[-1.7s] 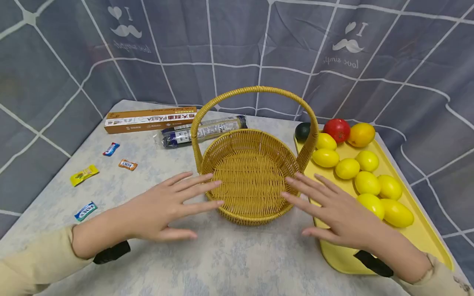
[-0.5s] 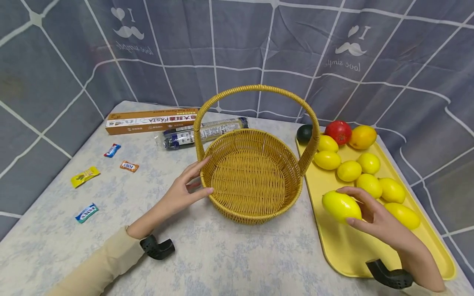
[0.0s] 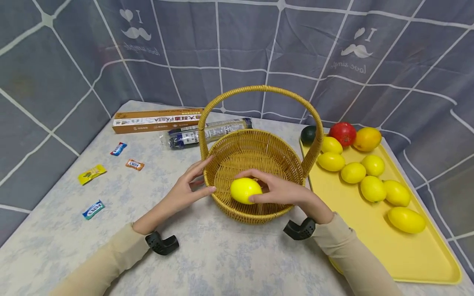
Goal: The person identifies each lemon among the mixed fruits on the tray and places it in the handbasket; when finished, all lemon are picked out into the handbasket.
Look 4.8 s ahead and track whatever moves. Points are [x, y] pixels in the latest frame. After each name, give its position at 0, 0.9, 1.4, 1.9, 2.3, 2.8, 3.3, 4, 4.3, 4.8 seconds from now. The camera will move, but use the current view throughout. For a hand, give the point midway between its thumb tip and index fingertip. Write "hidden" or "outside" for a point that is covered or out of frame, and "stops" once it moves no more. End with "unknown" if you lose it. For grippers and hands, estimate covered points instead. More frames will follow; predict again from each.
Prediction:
yellow lemon: [246, 191] [223, 169] stops
yellow lemon: [407, 220] [407, 220] [385, 219] [280, 191] [250, 206] [224, 191] stops
yellow lemon: [373, 188] [373, 188] [373, 188] [373, 188] [373, 188] [373, 188] [373, 188] [351, 197] [295, 188] [260, 203]
right hand: [241, 191] [405, 195] [378, 214] [277, 196] [245, 208] [264, 197] [383, 171] [340, 191] [287, 187] [253, 203]

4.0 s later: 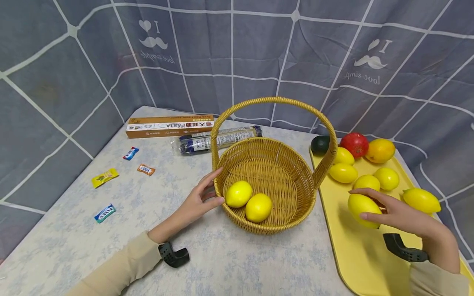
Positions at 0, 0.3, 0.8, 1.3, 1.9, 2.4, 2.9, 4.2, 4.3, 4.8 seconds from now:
yellow lemon: [364, 210] [307, 200] [271, 213] [261, 216] stops
yellow lemon: [367, 185] [367, 185] [367, 185] [367, 185] [367, 185] [369, 196] [321, 199] [263, 194] stops
yellow lemon: [343, 173] [343, 173] [343, 173] [343, 173] [343, 173] [343, 173] [343, 173] [343, 173] [343, 173] [335, 178]
right hand: [353, 203] [298, 197] [263, 213] [267, 207] [387, 168] [363, 185] [315, 189] [353, 166] [356, 157] [330, 173]

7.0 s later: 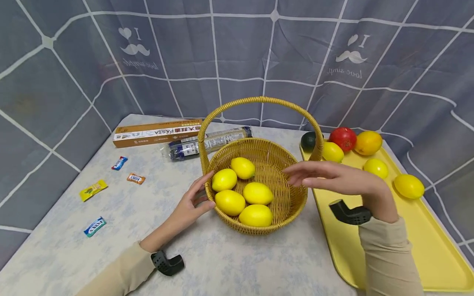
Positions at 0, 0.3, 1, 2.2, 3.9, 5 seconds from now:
yellow lemon: [332, 153] [332, 153] [327, 161] [266, 160] [268, 169] [268, 169]
yellow lemon: [376, 169] [376, 169] [376, 169] [376, 169] hidden [285, 199]
right hand: [293, 175] [350, 132] [324, 152] [262, 154] unknown

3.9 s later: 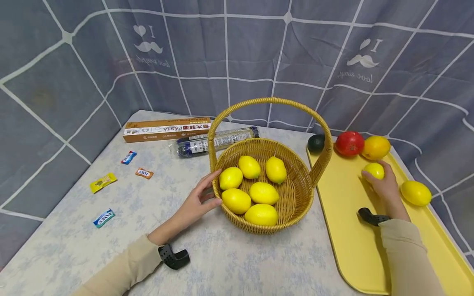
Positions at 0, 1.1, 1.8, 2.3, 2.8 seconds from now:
yellow lemon: [416, 193] [416, 193] [416, 193] [416, 193] [403, 185]

